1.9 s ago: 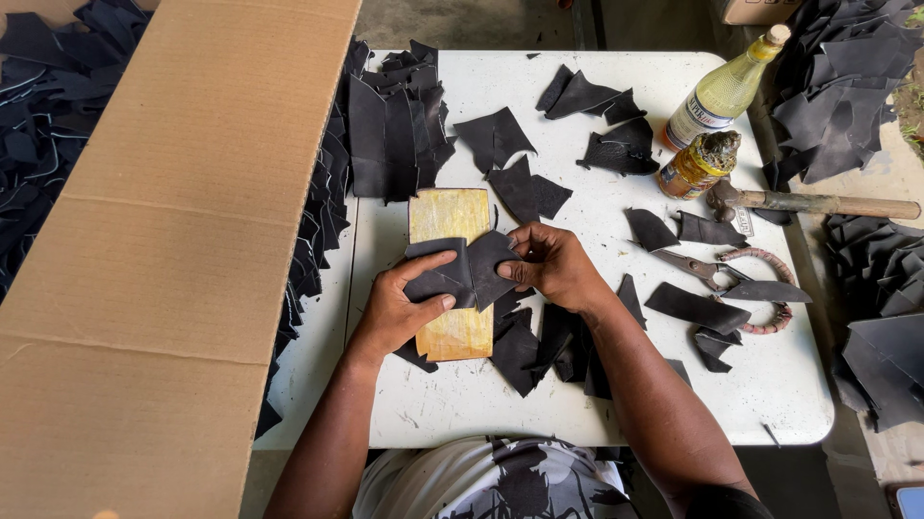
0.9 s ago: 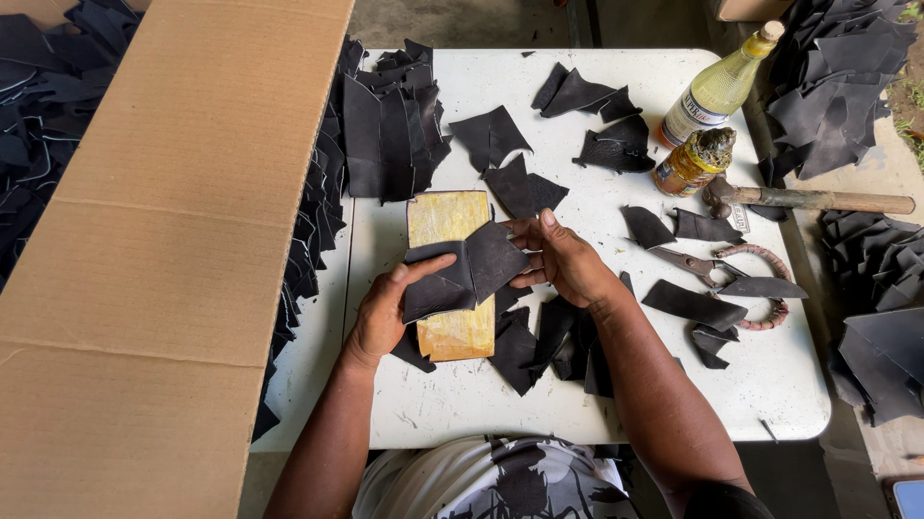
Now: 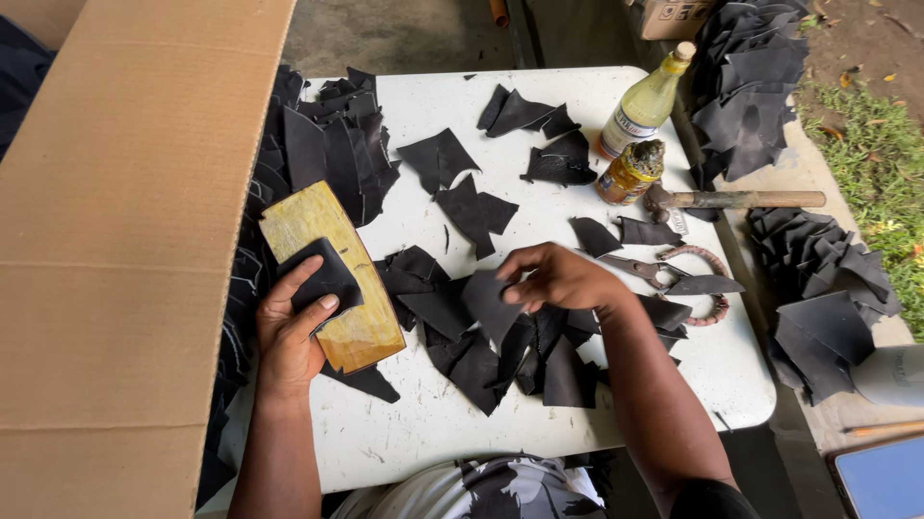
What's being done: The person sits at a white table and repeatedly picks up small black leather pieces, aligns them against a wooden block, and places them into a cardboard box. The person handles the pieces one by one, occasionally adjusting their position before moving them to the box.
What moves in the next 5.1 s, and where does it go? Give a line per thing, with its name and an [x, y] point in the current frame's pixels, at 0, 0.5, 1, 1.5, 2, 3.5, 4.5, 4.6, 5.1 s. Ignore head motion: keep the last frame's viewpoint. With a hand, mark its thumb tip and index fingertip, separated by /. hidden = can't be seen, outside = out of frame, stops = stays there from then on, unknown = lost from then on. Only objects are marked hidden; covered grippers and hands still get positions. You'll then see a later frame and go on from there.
yellow wooden template block: [333, 277] [351, 274] [352, 274] [352, 276] [354, 277] [367, 280] [435, 272] [438, 273] [440, 283]
squarish black leather piece: [321, 281] [342, 277] [343, 277] [345, 279] [345, 280] [357, 284] [426, 272] [428, 273] [428, 282]
angular black leather scrap: [491, 303] [459, 306] [459, 306] [459, 306] [459, 306] [459, 306] hidden hidden hidden
long pointed black leather scrap: [463, 212] [463, 212] [457, 221] [477, 186] [527, 219] [508, 270] hidden hidden hidden
small black leather scrap: [497, 212] [497, 212] [475, 210] [452, 233] [452, 233] [452, 233] hidden hidden hidden
triangular black leather scrap: [492, 107] [492, 107] [492, 107] [492, 107] [492, 107] [492, 107] [479, 247] [482, 250] [478, 259]
left hand: [334, 300]/[323, 261] [360, 295]/[350, 260] [361, 295]/[353, 260] [361, 296]/[356, 261] [360, 298]/[353, 263] [372, 302]/[366, 267] [441, 296]/[437, 254] [445, 296]/[441, 254] [444, 301]/[416, 239]
right hand: [510, 300]/[500, 284] [469, 266]/[485, 251] [479, 238]/[491, 224] [512, 211]/[502, 202] [547, 235]/[554, 218] [500, 114]/[511, 108] [480, 265]/[495, 277] [477, 267]/[494, 281] [476, 277]/[488, 274]

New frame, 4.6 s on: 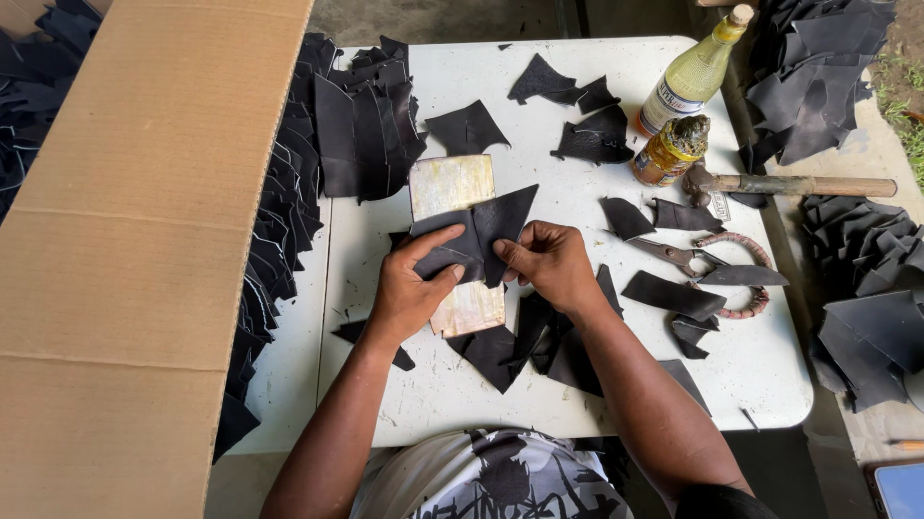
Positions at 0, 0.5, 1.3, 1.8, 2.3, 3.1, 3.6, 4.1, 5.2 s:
yellow wooden template block: [458, 247] [459, 257] [452, 274] [441, 272] [453, 282] [440, 276] [446, 275] [447, 273] [447, 248]
squarish black leather piece: [448, 247] [448, 256] [439, 269] [431, 273] [441, 279] [429, 275] [436, 274] [436, 272] [435, 246]
triangular black leather scrap: [502, 226] [499, 236] [548, 231] [490, 258] [492, 274] [483, 276] [487, 259] [481, 259] [551, 189]
left hand: [462, 270]/[462, 228] [462, 276]/[439, 212] [445, 287]/[429, 230] [444, 299]/[443, 249] [454, 308]/[454, 258] [444, 298]/[442, 250] [450, 298]/[448, 251] [452, 295]/[449, 247] [450, 265]/[429, 203]
right hand: [498, 245]/[514, 261] [496, 255]/[509, 253] [540, 238]/[537, 229] [496, 270]/[500, 228] [512, 280]/[498, 280] [504, 304]/[478, 271] [500, 288]/[480, 255] [501, 282]/[479, 257] [604, 343]/[582, 309]

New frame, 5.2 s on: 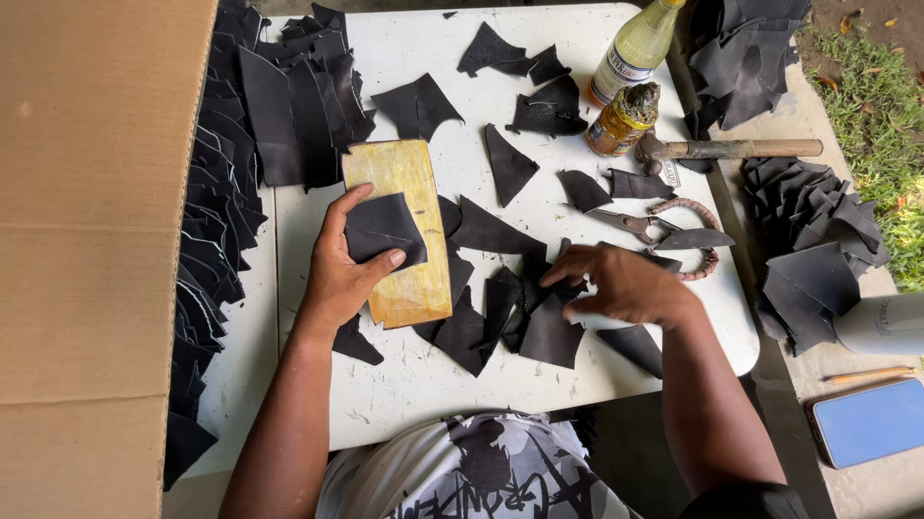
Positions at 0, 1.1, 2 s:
yellow wooden template block: [399, 234] [418, 260] [432, 268]
squarish black leather piece: [385, 232] [404, 256] [415, 266]
four-sided black leather scrap: [552, 334] [496, 232] [475, 261]
left hand: [403, 252]/[375, 186] [420, 278]/[405, 221] [431, 287]/[422, 229]
right hand: [564, 317]/[541, 285] [484, 249]/[487, 219] [477, 256]/[482, 218]

